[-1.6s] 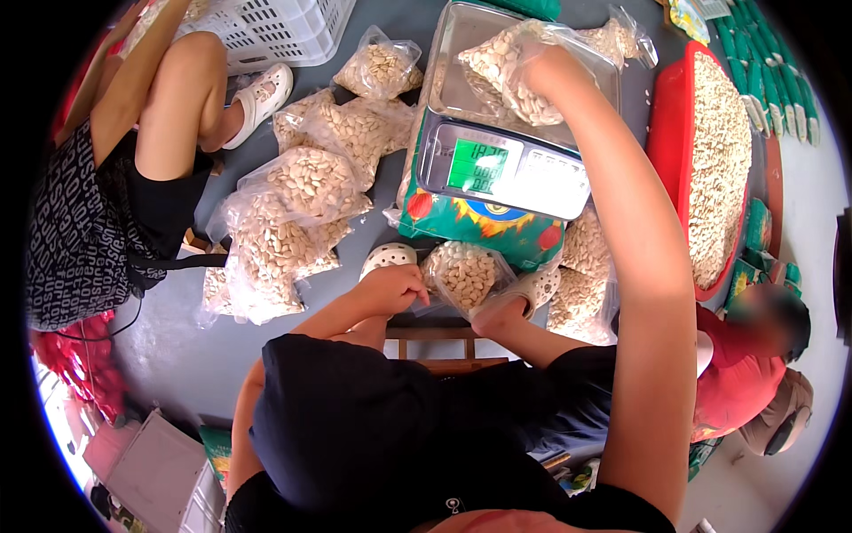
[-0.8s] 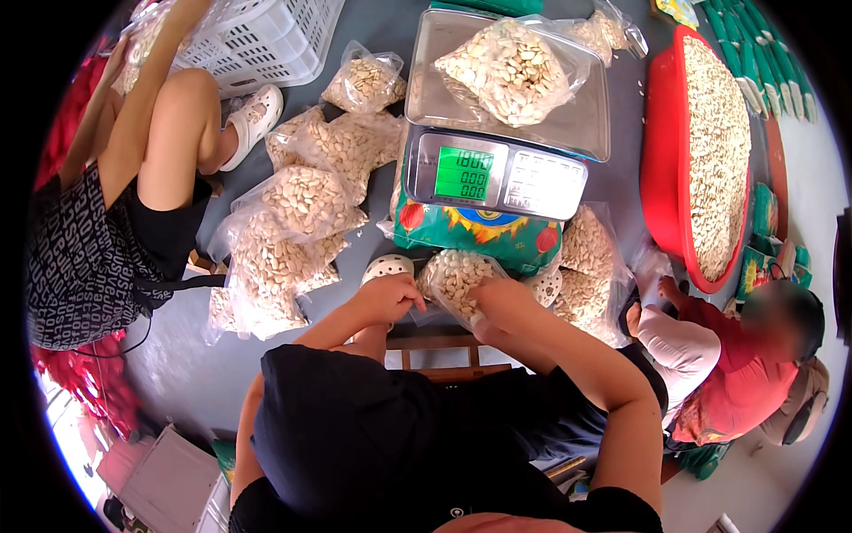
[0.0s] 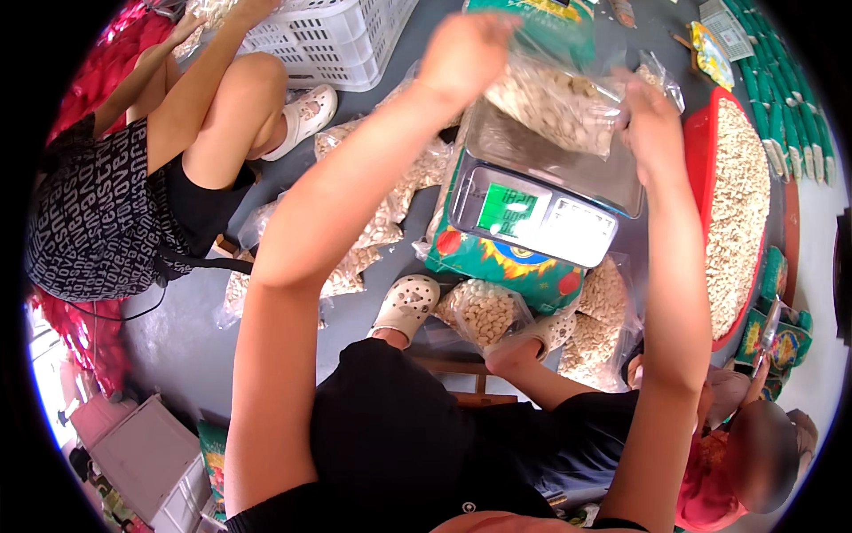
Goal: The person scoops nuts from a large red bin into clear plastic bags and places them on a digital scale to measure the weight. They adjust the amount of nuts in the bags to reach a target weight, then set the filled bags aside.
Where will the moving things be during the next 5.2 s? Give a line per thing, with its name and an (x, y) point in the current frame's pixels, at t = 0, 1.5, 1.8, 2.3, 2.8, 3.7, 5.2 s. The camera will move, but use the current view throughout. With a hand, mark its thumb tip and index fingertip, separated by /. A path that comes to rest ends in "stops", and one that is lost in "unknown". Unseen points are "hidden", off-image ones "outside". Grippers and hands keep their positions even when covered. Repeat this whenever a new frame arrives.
clear plastic bag of nuts: (552, 100) (411, 117) stops
clear plastic bag of nuts: (483, 310) (487, 323) (576, 285) (572, 131) stops
clear plastic bag for spare nuts: hidden hidden (489, 326) (489, 326) (464, 315) (458, 286) (386, 266)
left hand: (507, 28)/(513, 32) (458, 327)/(431, 335) (543, 269)/(513, 286) (526, 132)/(497, 172) (434, 320)/(414, 336) (426, 264)/(427, 257) (333, 275)/(352, 259)
right hand: (631, 84)/(612, 73) (533, 353)/(537, 350) (659, 304)/(658, 326) (630, 191)/(616, 222) (463, 320)/(470, 319) (482, 287)/(494, 302) (489, 210)/(487, 220)

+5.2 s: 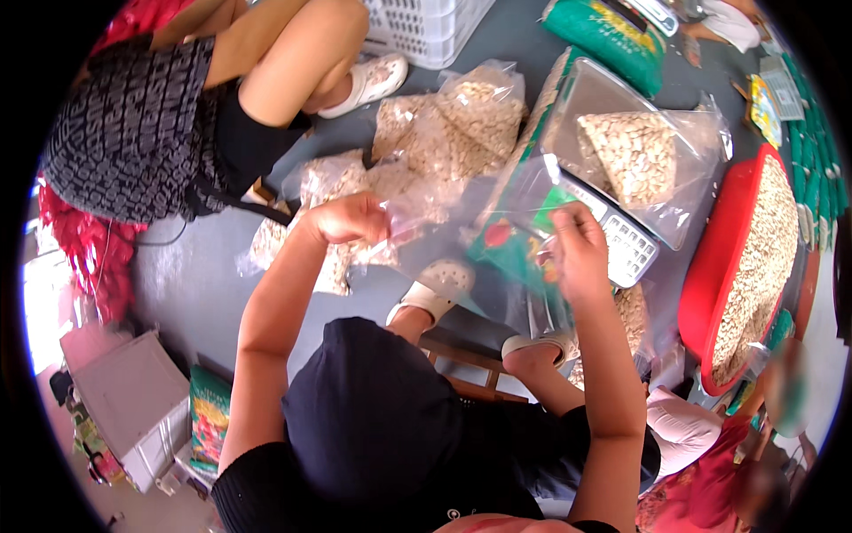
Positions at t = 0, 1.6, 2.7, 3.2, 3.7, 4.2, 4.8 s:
clear plastic bag for spare nuts: (466, 240) (462, 275) (514, 335) (492, 317) (485, 311) (484, 309) (498, 307)
left hand: (389, 240)/(409, 229) (427, 260)/(439, 262) (476, 296)/(501, 309) (475, 303)/(499, 316) (471, 301)/(495, 310) (474, 303)/(497, 314) (490, 307)/(496, 311)
right hand: (557, 211)/(553, 221) (504, 292)/(501, 297) (689, 212)/(694, 205) (683, 136)/(679, 131) (654, 173)/(667, 148) (628, 137)/(645, 124) (695, 149)/(689, 150)

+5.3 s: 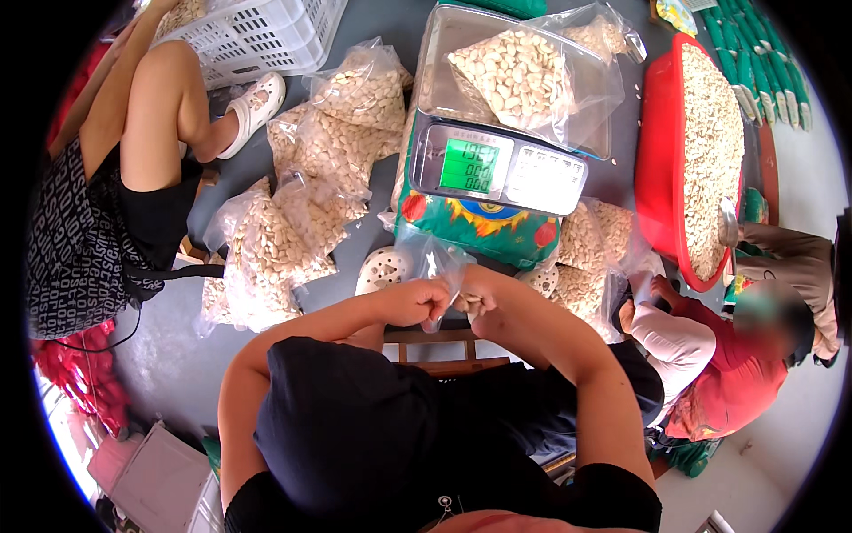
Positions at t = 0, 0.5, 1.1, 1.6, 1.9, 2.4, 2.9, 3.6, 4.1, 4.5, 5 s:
clear plastic bag for spare nuts: (434, 273) (442, 275) (463, 279) (456, 281) (455, 281) (454, 282) (451, 288) (461, 281) stops
left hand: (428, 313)/(431, 316) (411, 285)/(435, 283) (427, 301)/(450, 273) (424, 297)/(447, 276) (431, 296)/(447, 271) (428, 294)/(442, 267) (421, 301)/(441, 274) (426, 290)/(444, 269) (426, 291)/(446, 270) (426, 288)/(442, 266) (423, 287)/(438, 264)
right hand: (440, 282)/(445, 291) (445, 255)/(445, 252) (585, 86)/(576, 76) (512, 68)/(506, 46) (523, 44)/(535, 30) (493, 223)/(487, 223) (441, 282)/(434, 284) (538, 89)/(537, 83) (534, 42)/(542, 48) (510, 177)/(506, 187) (469, 254)/(466, 260)

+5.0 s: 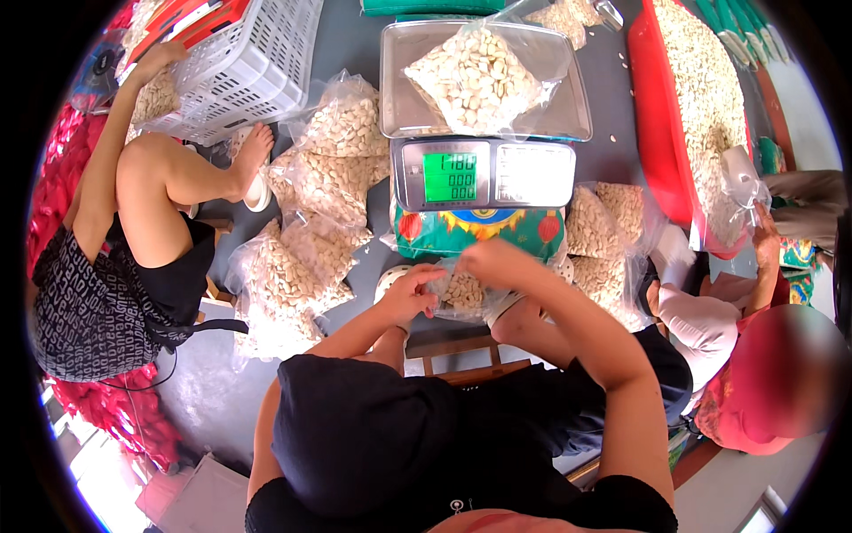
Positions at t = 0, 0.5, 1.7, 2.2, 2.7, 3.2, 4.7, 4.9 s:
right hand: (467, 262)/(466, 268) outside (544, 28)/(543, 18) (517, 53)/(505, 48) (501, 51)/(496, 50) (635, 87)/(641, 51) (457, 304)/(458, 302) (459, 309)/(458, 306)

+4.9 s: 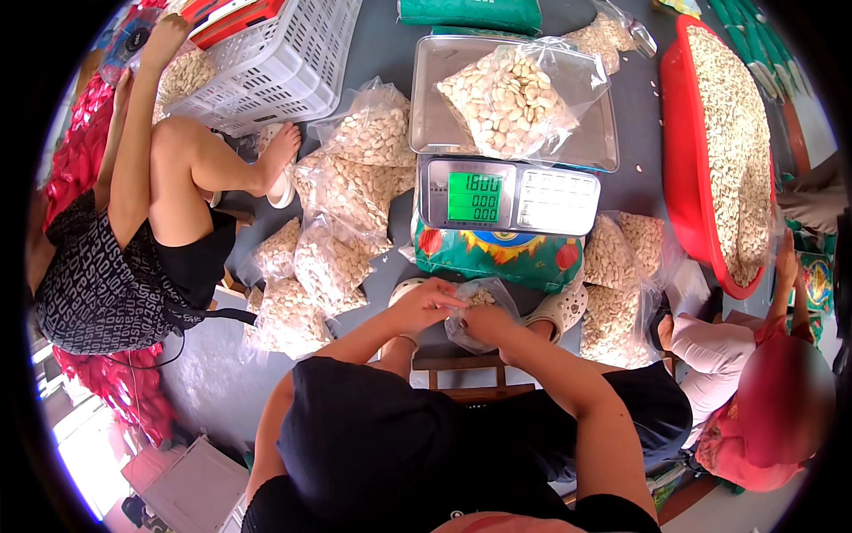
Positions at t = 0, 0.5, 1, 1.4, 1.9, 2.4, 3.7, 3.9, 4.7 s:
clear plastic bag of nuts: (507, 100) (507, 100) (491, 89) (313, 172) (325, 241) stops
clear plastic bag of nuts: (608, 255) (608, 255) (608, 255) (608, 255) (608, 255) (609, 254) (598, 81) (499, 88) (496, 78)
left hand: (446, 312)/(462, 303) (454, 122)/(444, 85) (436, 59)/(447, 42) (238, 126)/(255, 109) (278, 218)/(281, 210) (372, 234)/(378, 211) (388, 249)/(394, 219) (405, 231)/(412, 192) (464, 29)/(481, 26)
right hand: (471, 327)/(470, 323) (597, 115)/(608, 123) (575, 62)/(569, 45) (382, 102)/(361, 101) (386, 265)/(378, 251) (621, 256)/(635, 242) (659, 60)/(647, 54) (561, 61)/(558, 69) (598, 36)/(592, 42)

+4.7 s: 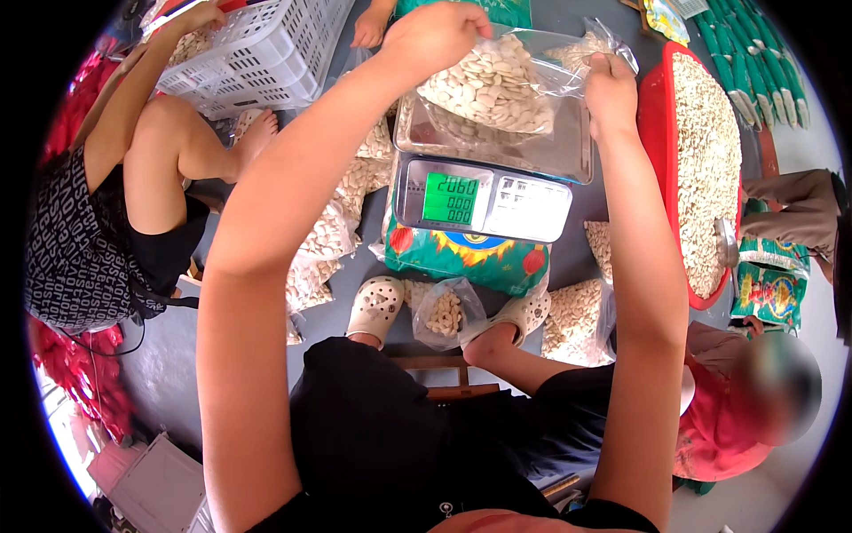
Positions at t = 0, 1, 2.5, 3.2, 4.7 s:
clear plastic bag of nuts: (490, 87) (482, 114) (497, 107) (476, 106) (488, 106)
left hand: (470, 36)/(485, 35) (432, 171)/(436, 133) (428, 296)/(426, 297) (418, 305)/(417, 305) (416, 298)/(414, 299)
right hand: (593, 58)/(586, 63) (489, 85)/(497, 69) (440, 301)/(445, 292) (528, 115)/(523, 110) (431, 315)/(431, 309)

